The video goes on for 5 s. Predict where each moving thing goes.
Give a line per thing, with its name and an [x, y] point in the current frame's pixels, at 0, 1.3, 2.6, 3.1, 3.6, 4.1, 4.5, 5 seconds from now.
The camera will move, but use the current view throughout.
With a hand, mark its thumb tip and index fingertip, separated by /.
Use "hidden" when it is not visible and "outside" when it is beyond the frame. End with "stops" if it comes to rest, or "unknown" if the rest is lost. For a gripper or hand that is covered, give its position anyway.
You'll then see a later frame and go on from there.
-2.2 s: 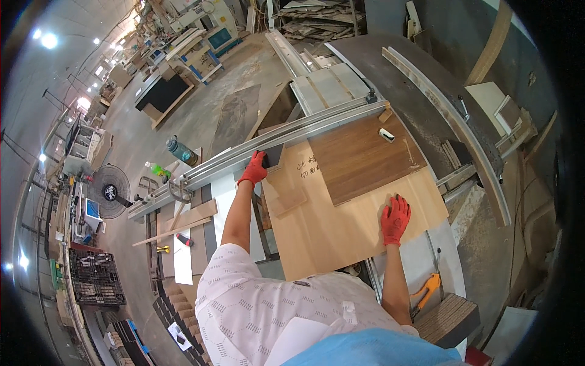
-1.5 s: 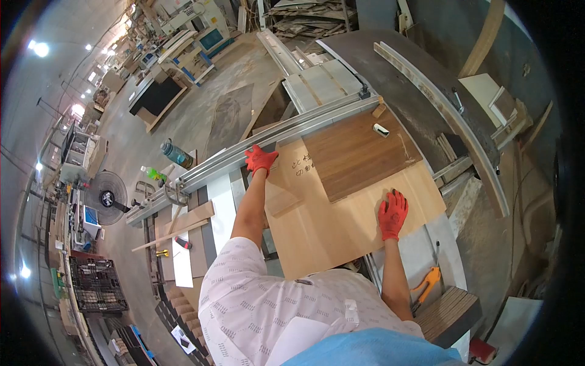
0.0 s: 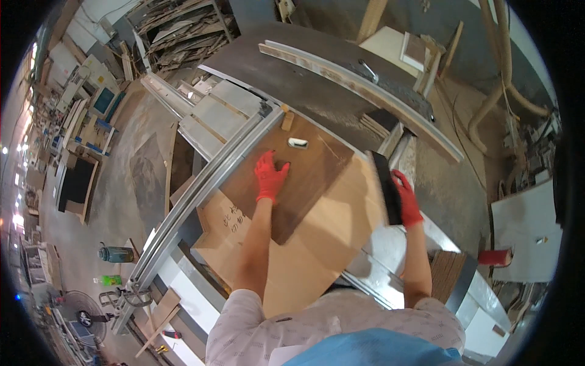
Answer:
black laminated panel: [387, 188] [303, 119] [299, 114] [299, 113] [298, 112] [297, 112] [295, 119] [295, 118]
sliding saw table with fence and wooden jig: [279, 209] [279, 209] [265, 209] [267, 209] stops
left hand: [285, 165]/[271, 152] [310, 137]/[275, 123] [313, 133]/[288, 120] [311, 132]/[288, 120] [310, 131]/[287, 118] stops
right hand: [396, 179]/[393, 171] [309, 122]/[319, 125] [223, 159]/[224, 143] [223, 157]/[225, 143] [223, 156]/[224, 142] [223, 155]/[224, 141] [232, 143]/[225, 132] [319, 106]/[300, 103]

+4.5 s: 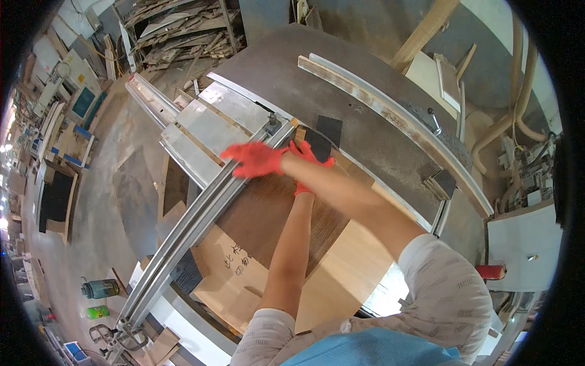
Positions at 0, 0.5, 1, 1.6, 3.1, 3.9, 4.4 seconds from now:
black laminated panel: [318, 145] [319, 144] [315, 143] [312, 144] [328, 154] [356, 162] [297, 289]
black angled offcut: [330, 129] [331, 132] [424, 128] [448, 177] [438, 169] stops
sliding saw table with fence and wooden jig: [274, 238] [276, 241] [276, 241] [279, 238] [281, 247] [296, 255] [296, 255]
left hand: [331, 157]/[303, 138] [333, 157]/[307, 140] [325, 156]/[301, 141] [276, 155]/[262, 144] [215, 192]/[200, 189] [362, 176]/[343, 163] [303, 291]/[285, 288]
right hand: [237, 170]/[228, 154] [342, 127]/[320, 121] [422, 147]/[431, 119] [443, 193]/[454, 175] [319, 196]/[319, 170] [377, 280]/[379, 269] [373, 276]/[376, 266]

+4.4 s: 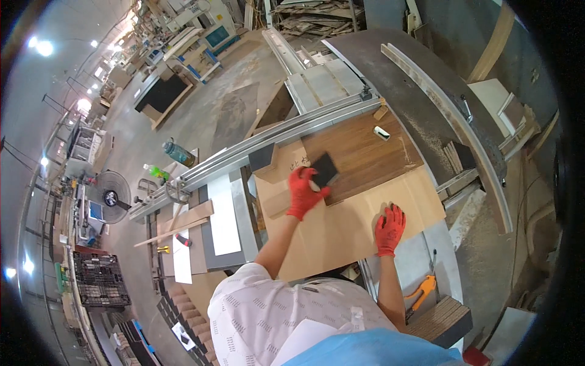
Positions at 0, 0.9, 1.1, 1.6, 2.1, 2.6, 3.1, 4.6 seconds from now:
black laminated panel: [323, 170] [263, 153] [259, 154] [256, 153] stops
black laminated panel: [455, 330] [455, 330] [455, 330] [455, 330] [452, 330] [416, 162] [387, 114] [383, 105]
sliding saw table with fence and wooden jig: [343, 177] [343, 177] [343, 177] [343, 177] [343, 177] [343, 177] [343, 177] [326, 163]
left hand: [326, 187]/[316, 171] [257, 169]/[257, 151] [255, 168]/[256, 150] [258, 166]/[259, 146] [326, 177]/[332, 155] [373, 139]/[363, 118] [386, 137]/[369, 112] [391, 128]/[374, 109]
right hand: [383, 217]/[388, 208] [383, 216]/[388, 206] [381, 215]/[386, 206] [427, 251]/[444, 243] [437, 325]/[455, 333] [429, 157]/[429, 156] [401, 118]/[405, 122] [313, 112]/[320, 104]

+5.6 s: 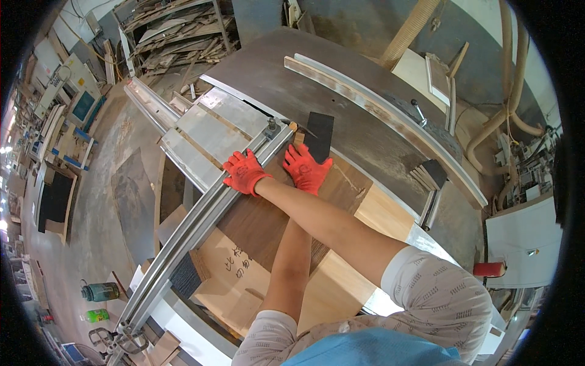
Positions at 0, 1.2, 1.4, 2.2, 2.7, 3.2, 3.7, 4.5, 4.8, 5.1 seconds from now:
black laminated panel: [318, 138] [312, 141] [315, 140] [308, 138] [308, 137] [302, 140] [302, 140] [332, 165] [332, 165] [341, 164]
black angled offcut: hidden [323, 125] [326, 127] [444, 172] stops
sliding saw table with fence and wooden jig: [274, 242] [272, 233] [270, 232] [270, 232] [270, 232] [263, 238] [261, 238] [303, 267] stops
left hand: [329, 160]/[303, 145] [326, 154]/[300, 141] [325, 153]/[298, 140] [316, 151]/[292, 138] [313, 148]/[291, 135] [202, 179]/[188, 183] [203, 178]/[188, 179] [218, 196]/[202, 194] [281, 195]/[256, 189] [350, 178]/[327, 163]
right hand: [224, 181]/[227, 165] [324, 110]/[305, 103] [335, 123]/[312, 116] [440, 187]/[454, 176] [405, 181]/[413, 159] [285, 170]/[292, 147] [288, 170]/[294, 146] [317, 205]/[321, 179] [366, 271]/[371, 255] [376, 280]/[380, 266]

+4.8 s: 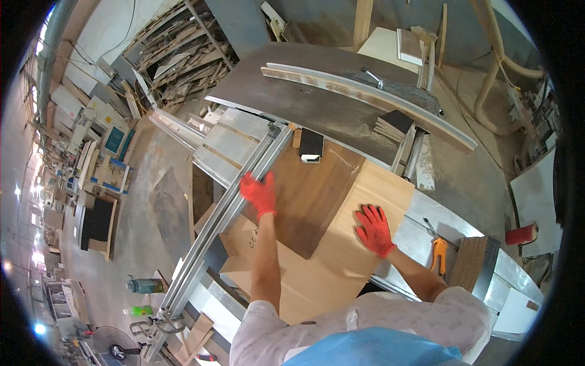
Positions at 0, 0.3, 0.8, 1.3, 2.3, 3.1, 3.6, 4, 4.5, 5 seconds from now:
black laminated panel: [312, 144] [314, 140] [286, 208] [209, 252] [211, 247] [208, 251] stops
black laminated panel: [487, 269] [487, 269] [487, 269] [487, 269] [487, 269] [489, 270] [469, 236] [349, 151] [309, 133] [313, 131]
left hand: [272, 174]/[252, 172] [329, 151]/[304, 142] [300, 221]/[278, 217] [214, 266]/[196, 250] [216, 266]/[203, 242] [237, 245]/[227, 219] [297, 204]/[290, 182] [304, 171]/[294, 161] [319, 158]/[292, 146] [327, 151]/[299, 141]
right hand: [357, 228]/[358, 212] [367, 236]/[368, 221] [369, 231]/[369, 218] [365, 229]/[365, 216] [365, 229]/[365, 217] [471, 262]/[484, 256] [465, 242]/[473, 228] [352, 142]/[350, 143] [319, 130]/[327, 130] [324, 131]/[337, 129]

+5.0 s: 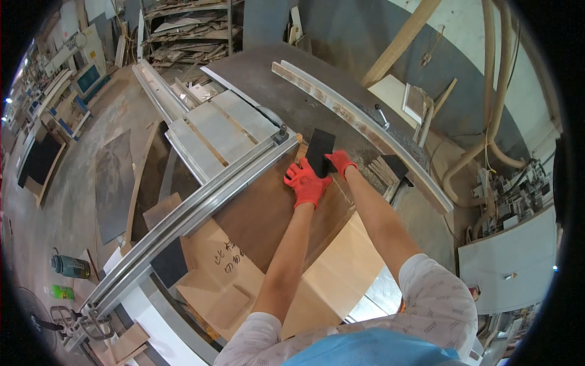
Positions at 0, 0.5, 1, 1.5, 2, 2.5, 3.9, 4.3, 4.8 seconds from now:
black laminated panel: [319, 153] [314, 149] [317, 147] [313, 144] [308, 141] [305, 138] [306, 146] [305, 148] [306, 156]
sliding saw table with fence and wooden jig: [268, 245] [268, 245] [261, 241] [258, 235] [255, 232] [254, 228] [260, 237] [257, 239] [258, 243]
left hand: [328, 179]/[303, 158] [320, 168]/[298, 151] [325, 171]/[301, 154] [320, 168]/[297, 151] [315, 164]/[293, 148] [310, 160]/[289, 145] [315, 158]/[292, 144] [316, 160]/[293, 146] [319, 171]/[295, 157]
right hand: [319, 156]/[330, 158] [317, 151]/[323, 146] [227, 174]/[230, 155] [223, 171]/[226, 154] [220, 169]/[222, 152] [218, 166]/[221, 150] [225, 164]/[226, 148] [224, 166]/[225, 149] [302, 201]/[303, 185]

